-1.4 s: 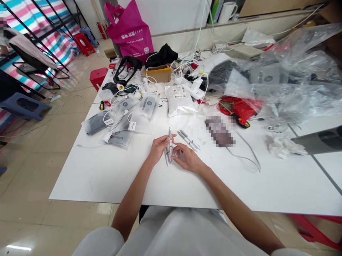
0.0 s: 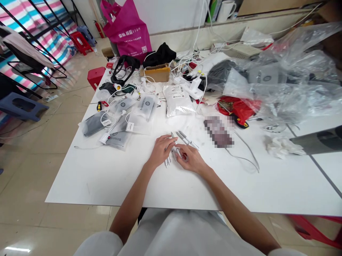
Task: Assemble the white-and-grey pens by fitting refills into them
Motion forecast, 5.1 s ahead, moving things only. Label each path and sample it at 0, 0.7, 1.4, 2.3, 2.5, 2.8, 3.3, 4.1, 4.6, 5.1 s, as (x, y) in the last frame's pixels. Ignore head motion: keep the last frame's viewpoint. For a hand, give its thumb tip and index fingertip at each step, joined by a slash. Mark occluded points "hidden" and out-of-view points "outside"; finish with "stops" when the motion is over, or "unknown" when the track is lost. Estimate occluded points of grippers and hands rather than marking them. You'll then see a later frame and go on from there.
white-and-grey pen: (175, 146) (176, 154) stops
white-and-grey pen: (189, 139) (187, 138) (192, 137) (177, 145) (176, 143) (178, 145) (182, 146) (185, 146) stops
left hand: (174, 144)/(179, 138) (175, 146)/(175, 138) (180, 152)/(180, 138) (173, 142)/(170, 133) (173, 142)/(171, 134) (172, 141)/(169, 140) (170, 138)/(167, 141) (171, 139)/(171, 137) (168, 136)/(167, 137) (167, 136)/(167, 134)
right hand: (177, 154)/(174, 147) (183, 145)/(184, 141) (192, 140)/(192, 140) (179, 148)/(177, 149) (179, 148)/(176, 147) (179, 148)/(179, 147) (180, 147)/(180, 146) (182, 146)/(176, 142) (182, 145)/(180, 143) (182, 145)/(180, 145)

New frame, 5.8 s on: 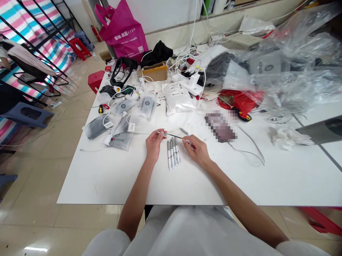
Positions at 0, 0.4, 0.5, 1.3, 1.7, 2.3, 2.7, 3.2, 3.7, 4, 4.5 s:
white-and-grey pen: (189, 142) (188, 142) (188, 142) (189, 143) (188, 142) (188, 142) (188, 142) (188, 142) (186, 139) (184, 133) (164, 127)
pen front section: (161, 133) (161, 133) (161, 133) (161, 133) (156, 131) (158, 132) (158, 133) (159, 134) (163, 141) (167, 145) hidden
left hand: (163, 132)/(163, 130) (164, 133)/(164, 130) (164, 133)/(164, 130) (165, 133)/(164, 128) (157, 130)/(157, 127) (158, 130)/(159, 129) (161, 131)/(160, 131) (165, 133)/(162, 132) (174, 142)/(173, 139) (176, 144)/(178, 143) (167, 136)/(170, 136)
right hand: (184, 141)/(182, 141) (184, 141)/(182, 141) (184, 141)/(182, 141) (184, 141)/(182, 141) (185, 141)/(182, 141) (184, 141)/(182, 141) (185, 141)/(182, 141) (184, 141)/(182, 141) (184, 141)/(178, 139) (179, 137)/(173, 130) (162, 132)/(159, 125)

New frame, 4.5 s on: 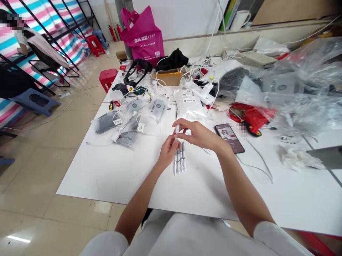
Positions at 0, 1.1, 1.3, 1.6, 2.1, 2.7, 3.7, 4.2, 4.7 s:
white-and-grey pen: (177, 131) (180, 128) (181, 128) (181, 127) (188, 117) (195, 139) (198, 140) stops
left hand: (178, 140)/(180, 140) (179, 139)/(180, 139) (179, 139)/(180, 139) (178, 139)/(181, 140) (177, 138)/(180, 138) (187, 146)/(187, 146) (187, 147)/(187, 145) (189, 149)/(189, 146) (183, 139)/(184, 142)
right hand: (176, 135)/(172, 128) (179, 132)/(177, 124) (180, 131)/(179, 122) (180, 131)/(179, 123) (185, 124)/(186, 112) (193, 145)/(190, 141) (197, 143)/(194, 142) (192, 146)/(190, 144) (197, 145)/(198, 135)

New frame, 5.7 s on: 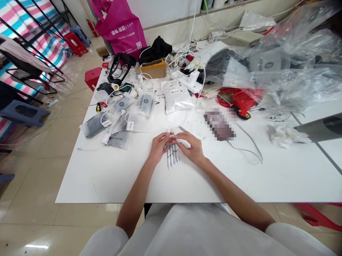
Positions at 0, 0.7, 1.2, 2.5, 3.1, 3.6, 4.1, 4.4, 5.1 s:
white-and-grey pen: (178, 141) (179, 141) (179, 141) (171, 144) stops
left hand: (170, 133)/(174, 135) (169, 132)/(172, 134) (170, 132)/(173, 134) (165, 132)/(168, 134) stops
right hand: (176, 141)/(174, 138) (175, 142)/(173, 139) (175, 143)/(173, 139) (168, 145)/(164, 142) (166, 144)/(163, 141) (168, 144)/(164, 141) stops

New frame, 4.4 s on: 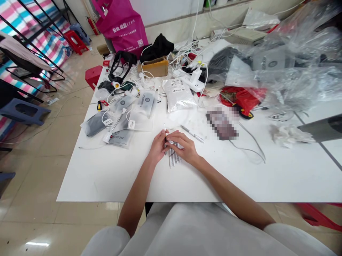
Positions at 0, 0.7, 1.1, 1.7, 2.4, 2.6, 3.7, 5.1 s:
white-and-grey pen: (172, 143) (173, 142) (175, 138) (183, 133) (189, 127) (186, 128) (173, 144) (176, 145)
left hand: (166, 129)/(169, 133) (167, 129)/(169, 134) (169, 130)/(171, 135) (172, 132)/(174, 137) (178, 137)/(179, 142) (178, 136)/(180, 140) (173, 132)/(175, 139) (173, 132)/(176, 138)
right hand: (169, 143)/(167, 141) (169, 144)/(169, 139) (171, 143)/(174, 133) (176, 138)/(183, 130) (184, 129)/(191, 123) (181, 132)/(188, 123) (175, 142)/(171, 140) (171, 145)/(170, 144)

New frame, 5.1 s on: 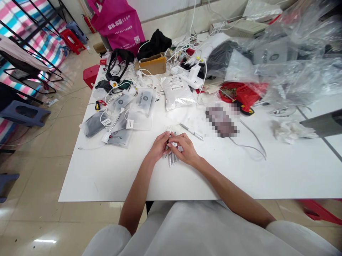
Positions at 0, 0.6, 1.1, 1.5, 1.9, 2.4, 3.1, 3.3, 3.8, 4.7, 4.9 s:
white-and-grey pen: (174, 144) (174, 145) (174, 144) (173, 143) (170, 145) (175, 139) (175, 130) (173, 131) (169, 136) stops
left hand: (172, 131)/(175, 137) (169, 130)/(172, 136) (171, 131)/(174, 137) (170, 131)/(173, 136) (169, 130)/(172, 135) (168, 130)/(170, 133) (165, 134)/(165, 133) (165, 136)/(165, 135) (168, 139)/(168, 134) (160, 142)/(169, 133) (156, 142)/(169, 132)
right hand: (170, 144)/(168, 143) (170, 144)/(169, 144) (171, 143)/(169, 141) (169, 143)/(167, 141) (167, 145)/(167, 144) (173, 139)/(169, 137) (178, 132)/(173, 127) (178, 133)/(173, 127) (176, 136)/(168, 131) stops

